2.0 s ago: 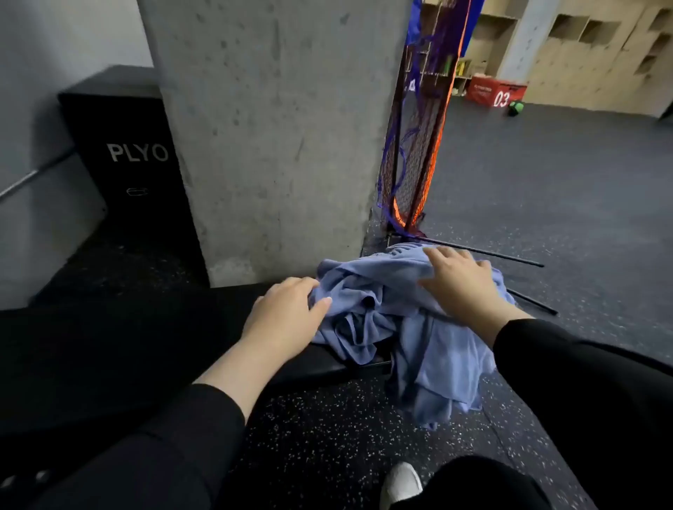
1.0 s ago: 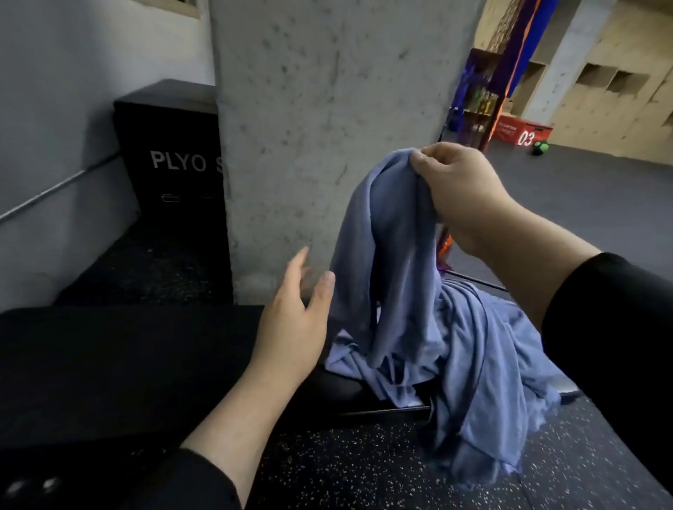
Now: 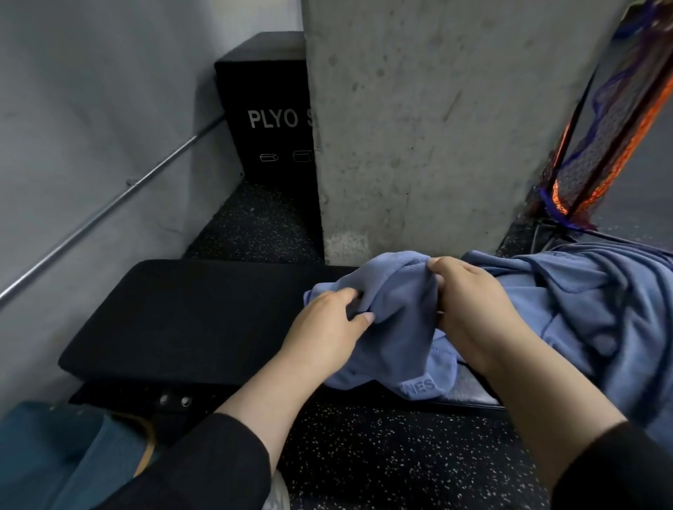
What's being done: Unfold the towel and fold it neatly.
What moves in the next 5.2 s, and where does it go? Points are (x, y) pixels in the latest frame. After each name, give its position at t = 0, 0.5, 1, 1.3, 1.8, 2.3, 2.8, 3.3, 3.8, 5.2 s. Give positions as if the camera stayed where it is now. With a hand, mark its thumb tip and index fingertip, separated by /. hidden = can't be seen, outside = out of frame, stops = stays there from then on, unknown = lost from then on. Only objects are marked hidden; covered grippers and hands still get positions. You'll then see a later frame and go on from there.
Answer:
blue towel: (391, 324) (393, 337) (388, 334) (379, 348) (380, 350) (393, 325) (405, 297) (378, 287) (351, 359) (343, 347)
left hand: (371, 310)/(366, 306) (355, 274)/(357, 293) (347, 295)/(351, 303) (341, 267)/(334, 289) (347, 270)/(338, 293) (354, 300)/(351, 306) (237, 211)/(236, 226) outside (141, 154)/(161, 175) (319, 308)/(313, 282)
right hand: (430, 266)/(409, 272) (417, 272)/(424, 244) (405, 260)/(403, 273) (361, 305)/(360, 271) (356, 290)/(358, 292) (437, 219)/(428, 246) (619, 124)/(617, 185) unknown

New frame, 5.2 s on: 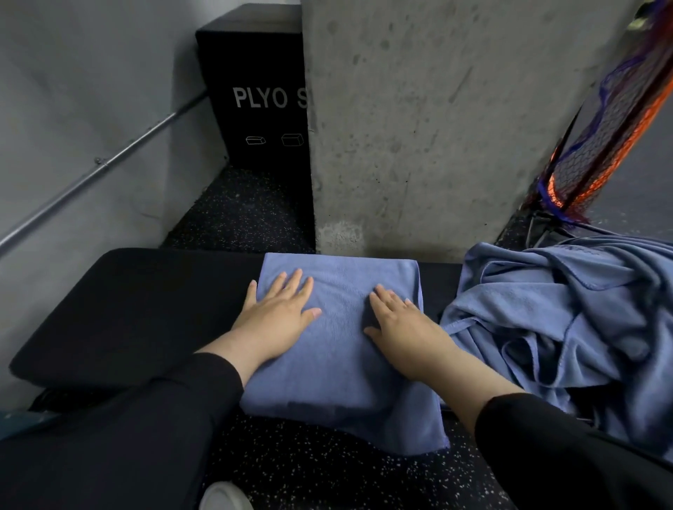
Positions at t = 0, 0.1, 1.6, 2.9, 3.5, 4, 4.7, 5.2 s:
blue towel: (342, 347) (342, 346) (338, 327) (335, 364) (337, 345) (339, 345) (341, 328) (333, 341)
left hand: (316, 305)/(309, 275) (314, 300)/(307, 271) (268, 390)/(278, 363) (228, 377)/(222, 397) (234, 288)/(242, 300) (265, 302)/(257, 316) (231, 262)/(235, 283) (260, 293)/(252, 310)
right hand: (367, 323)/(372, 285) (370, 323)/(374, 288) (415, 393)/(420, 388) (450, 386)/(452, 400) (425, 291)/(418, 302) (398, 310)/(399, 316) (426, 262)/(417, 275) (392, 305)/(396, 310)

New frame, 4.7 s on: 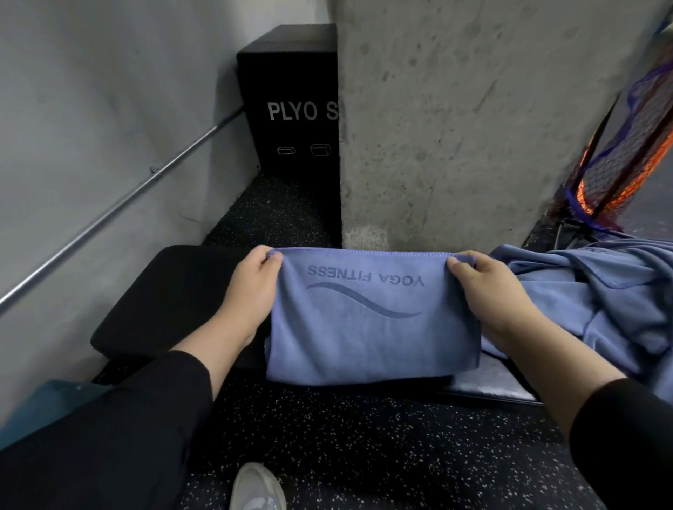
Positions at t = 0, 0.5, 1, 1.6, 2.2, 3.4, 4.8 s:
blue towel: (371, 315) (362, 330) (361, 341) (364, 339) (365, 339) (366, 257) (358, 307)
left hand: (277, 255)/(279, 273) (298, 285)/(291, 299) (275, 282)/(270, 301) (299, 267)/(299, 278) (309, 260)/(312, 247) (185, 154)/(189, 165) (330, 329)/(325, 298)
right hand: (450, 259)/(441, 270) (417, 299)/(420, 305) (443, 297)/(444, 315) (440, 271)/(439, 279) (427, 276)/(434, 272) (557, 150)/(583, 170) (384, 339)/(388, 303)

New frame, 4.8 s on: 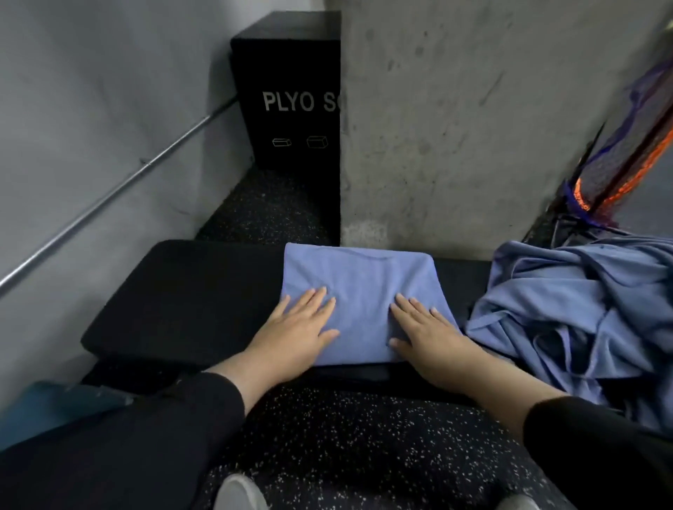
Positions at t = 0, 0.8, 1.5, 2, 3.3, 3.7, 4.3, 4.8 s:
blue towel: (365, 305) (361, 307) (364, 309) (363, 322) (363, 317) (360, 308) (364, 304) (373, 311)
left hand: (337, 328)/(330, 295) (316, 369)/(313, 340) (285, 333)/(278, 346) (271, 290)/(269, 303) (333, 317)/(339, 292) (316, 304)/(317, 289) (308, 319)/(311, 310) (305, 341)/(308, 334)
right hand: (392, 339)/(395, 301) (442, 343)/(448, 346) (456, 335)/(451, 339) (446, 295)/(447, 307) (375, 310)/(381, 291) (372, 307)/(375, 278) (379, 296)/(391, 304) (386, 410)/(376, 362)

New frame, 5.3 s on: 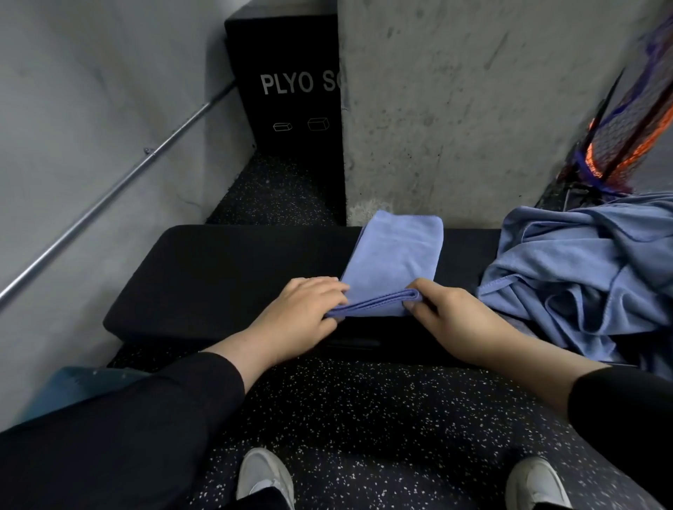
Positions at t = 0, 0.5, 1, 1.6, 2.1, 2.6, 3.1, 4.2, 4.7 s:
blue towel: (391, 266) (405, 306) (395, 285) (389, 287) (394, 288) (398, 288) (394, 276) (365, 255) (214, 255)
left hand: (344, 317)/(352, 299) (358, 289)/(347, 305) (349, 255)/(347, 265) (374, 298)/(373, 266) (384, 298)/(378, 284) (371, 305)/(362, 307) (363, 265)/(357, 254) (348, 258)/(340, 243) (226, 271)/(221, 256)
right hand: (407, 300)/(418, 311) (439, 284)/(454, 304) (422, 251)/(434, 265) (398, 303)/(394, 272) (425, 334)/(412, 296) (425, 311)/(428, 291) (420, 259)/(427, 253) (391, 243)/(395, 226) (260, 229)/(266, 223)

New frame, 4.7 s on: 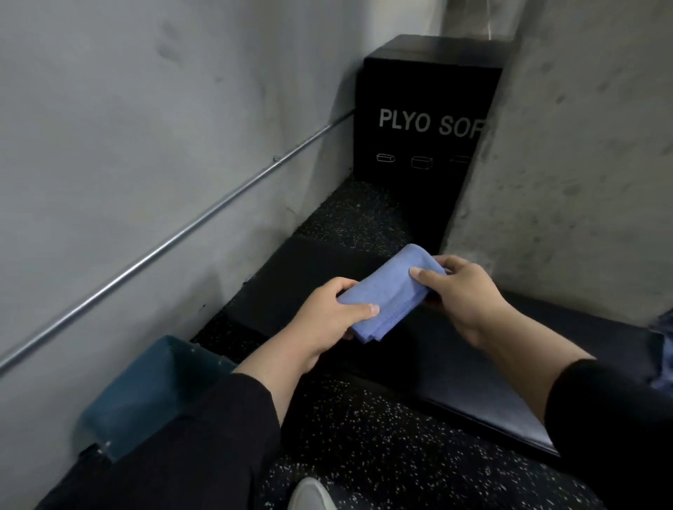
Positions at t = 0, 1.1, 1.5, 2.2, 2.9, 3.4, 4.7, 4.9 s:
blue towel: (390, 292) (282, 261) (281, 259) (327, 277) stops
blue towel: hidden hidden hidden outside outside outside (662, 375) outside
left hand: (377, 305)/(369, 286) (286, 281)/(280, 266) (326, 257)/(322, 243) outside outside outside (482, 244)/(486, 268) (564, 274)/(549, 246)
right hand: (413, 271)/(417, 265) (297, 263)/(291, 248) (382, 250)/(373, 235) outside outside outside outside outside

